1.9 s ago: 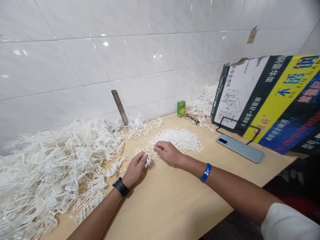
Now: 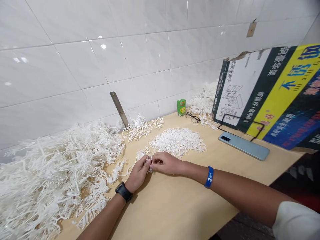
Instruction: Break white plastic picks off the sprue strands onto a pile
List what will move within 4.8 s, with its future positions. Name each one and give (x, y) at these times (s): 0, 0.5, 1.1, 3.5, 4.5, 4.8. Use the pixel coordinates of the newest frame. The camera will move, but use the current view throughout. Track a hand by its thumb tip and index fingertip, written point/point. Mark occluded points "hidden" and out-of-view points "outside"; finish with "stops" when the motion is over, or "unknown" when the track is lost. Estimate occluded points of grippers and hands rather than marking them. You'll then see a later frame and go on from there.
white plastic sprue strand with picks: (149, 163) (153, 168) (149, 162) (153, 159) (148, 156) (149, 158)
left hand: (152, 160)/(149, 167) (155, 163)/(151, 171) (149, 157)/(147, 165) (151, 159)/(153, 160) (151, 156)/(150, 154) (152, 159)/(149, 150)
right hand: (151, 167)/(156, 167) (155, 168)/(159, 170) (155, 152)/(156, 153) (160, 157)/(163, 155) (152, 157)/(157, 160) (153, 154)/(157, 157)

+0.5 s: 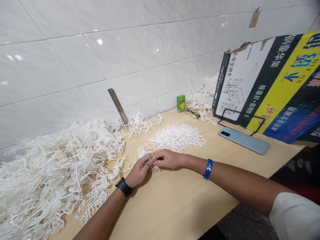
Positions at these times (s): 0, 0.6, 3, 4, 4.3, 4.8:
white plastic sprue strand with picks: (153, 164) (148, 158) (153, 155) (147, 152) (148, 154) (136, 154)
left hand: (154, 159)/(150, 167) (148, 153)/(147, 161) (150, 155)/(152, 156) (150, 153)/(149, 150) (151, 155)/(148, 146) (144, 153)/(135, 142)
right hand: (154, 164)/(158, 166) (155, 148)/(156, 149) (159, 153)/(163, 151) (152, 153)/(156, 156) (153, 150)/(157, 153) (139, 156)/(140, 154)

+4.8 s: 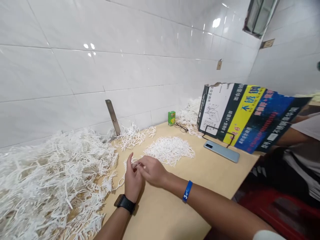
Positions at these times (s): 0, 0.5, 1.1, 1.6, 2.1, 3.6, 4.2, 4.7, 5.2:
white plastic sprue strand with picks: (135, 166) (139, 165) (135, 162) (138, 166) (139, 167) (144, 164) (143, 163) (145, 159) (131, 165)
left hand: (142, 165)/(133, 153) (142, 165)/(136, 156) (137, 162)/(136, 161) (138, 163)/(137, 161) (144, 164)/(144, 171) (147, 165)/(146, 176) (149, 167)/(149, 179) (151, 166)/(153, 165) (153, 168)/(153, 160)
right hand: (140, 168)/(139, 165) (144, 164)/(142, 165) (138, 165)/(138, 168) (140, 166)/(140, 168) (141, 163)/(141, 170) (146, 159)/(147, 164) (151, 150)/(151, 154) (150, 152)/(146, 150) (142, 168)/(133, 161)

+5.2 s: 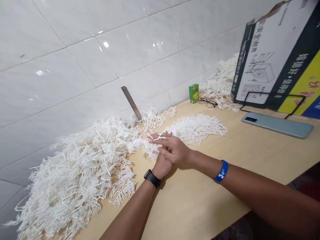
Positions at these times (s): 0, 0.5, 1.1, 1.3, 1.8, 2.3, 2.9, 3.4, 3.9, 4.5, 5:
white plastic sprue strand with picks: (150, 144) (166, 141) (156, 142) (155, 142) (159, 147) (162, 145) (159, 151) (154, 153) (156, 149) (155, 151) (152, 148)
left hand: (173, 147)/(174, 140) (161, 143)/(157, 134) (146, 139)/(139, 132) (146, 139)/(137, 133) (157, 140)/(154, 141) (161, 141)/(165, 140) (157, 140)/(165, 144) (149, 142)/(151, 145) (148, 139)/(156, 139) (150, 141)/(156, 142) (146, 142)/(149, 144)
right hand: (160, 147)/(150, 140) (168, 131)/(163, 132) (165, 140)/(158, 131) (162, 142)/(159, 133) (163, 146)/(161, 147) (163, 144)/(164, 146) (160, 152)/(166, 155) (158, 161)/(165, 164) (170, 131)/(167, 132) (162, 154)/(168, 156) (157, 164)/(165, 166)

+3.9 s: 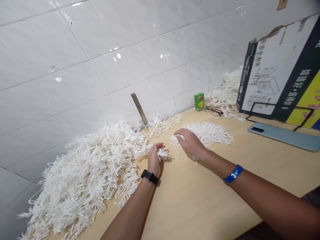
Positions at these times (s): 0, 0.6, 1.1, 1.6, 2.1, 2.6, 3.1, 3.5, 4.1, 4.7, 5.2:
white plastic sprue strand with picks: (162, 154) (161, 156) (158, 152) (164, 156) (163, 156) (156, 156) (165, 155) (162, 156) (157, 158) (165, 156) (162, 157)
left hand: (155, 144)/(162, 144) (156, 145)/(162, 146) (152, 146)/(155, 148) (160, 145)/(167, 145) (158, 145)/(163, 147) (153, 146)/(156, 152) (159, 144)/(165, 147) (157, 145)/(163, 147) (155, 148)/(156, 151) (159, 145)/(166, 147) (157, 146)/(162, 149)
right hand: (176, 137)/(173, 137) (167, 159)/(174, 162) (163, 168)/(171, 170) (165, 152)/(164, 151) (166, 155)/(172, 161) (163, 161)/(172, 166) (166, 149)/(166, 151) (166, 155)/(172, 160) (163, 160)/(173, 164) (165, 152)/(162, 149) (164, 159)/(171, 163)

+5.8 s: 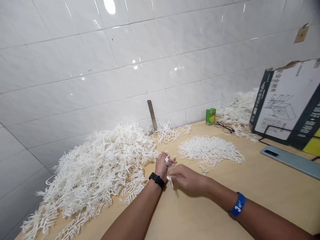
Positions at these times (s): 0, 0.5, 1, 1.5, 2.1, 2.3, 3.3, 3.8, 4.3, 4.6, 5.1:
white plastic sprue strand with picks: (168, 161) (171, 161) (174, 159) (174, 162) (170, 162) (174, 162) (162, 157) (161, 156) (163, 156) (173, 159) (174, 159)
left hand: (164, 151)/(167, 156) (166, 151)/(170, 152) (179, 153)/(178, 152) (180, 156)/(181, 151) (171, 150)/(174, 149) (179, 155)/(178, 149) (154, 151)/(157, 147) (154, 152)/(158, 147) (156, 150)/(162, 147) (168, 148)/(175, 147) (173, 149)/(177, 148)
right hand: (173, 178)/(178, 182) (193, 150)/(183, 145) (181, 155)/(175, 155) (178, 157)/(179, 163) (177, 157)/(173, 160) (184, 150)/(179, 150) (173, 166)/(170, 167) (167, 153)/(165, 150) (172, 146)/(171, 143) (173, 156)/(170, 156) (175, 153)/(176, 156)

